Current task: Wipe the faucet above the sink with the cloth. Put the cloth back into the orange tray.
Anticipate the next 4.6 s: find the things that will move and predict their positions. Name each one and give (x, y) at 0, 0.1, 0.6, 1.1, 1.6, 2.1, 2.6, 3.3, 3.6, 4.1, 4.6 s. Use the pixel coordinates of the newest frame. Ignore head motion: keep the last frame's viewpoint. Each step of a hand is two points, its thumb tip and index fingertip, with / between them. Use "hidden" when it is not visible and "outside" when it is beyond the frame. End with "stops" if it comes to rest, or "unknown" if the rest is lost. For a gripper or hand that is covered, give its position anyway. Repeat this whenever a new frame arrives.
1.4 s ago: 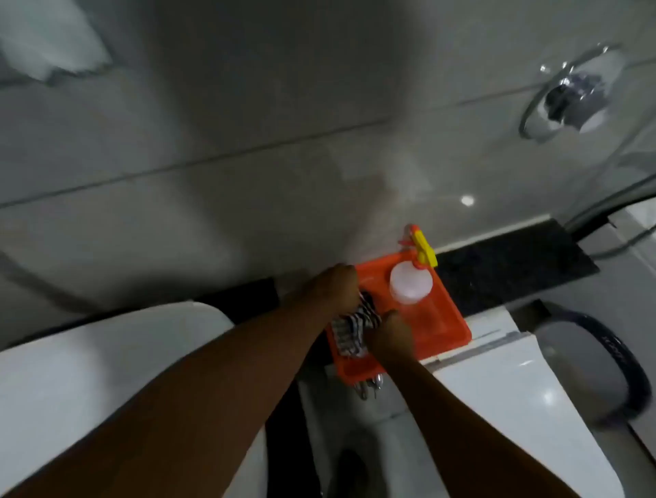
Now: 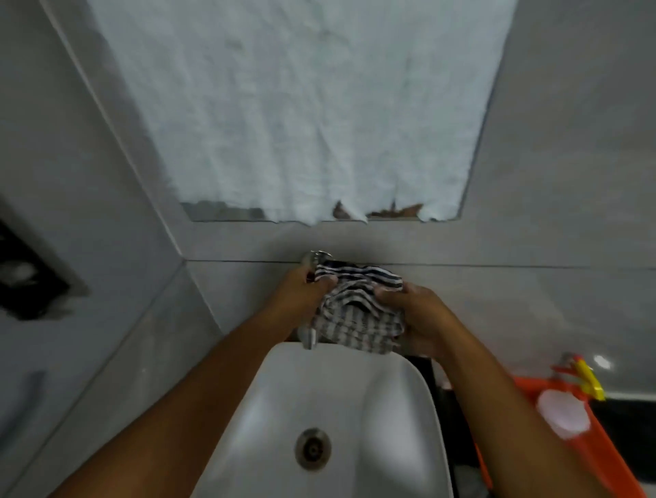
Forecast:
black and white striped cloth: (356, 308) (335, 300) (337, 287) (338, 301) (333, 317) (319, 354) (328, 341) (324, 350) (317, 391) (370, 409) (513, 418)
left hand: (339, 275)/(335, 280) (309, 272)/(310, 276) (330, 266)/(328, 277) (335, 276)/(337, 280) (329, 298)/(310, 295) (326, 343)/(332, 328) (332, 318)/(321, 318) (336, 339)/(326, 335) (329, 369)/(324, 361) (361, 399)/(369, 401) (515, 401)/(514, 384)
right hand: (375, 296)/(367, 287) (350, 289)/(347, 281) (358, 258)/(367, 245) (376, 270)/(382, 237) (375, 271)/(382, 234) (375, 270)/(383, 235) (375, 271)/(383, 236) (379, 277)/(385, 237) (316, 332)/(316, 343) (384, 373)/(381, 384) (533, 435)/(520, 433)

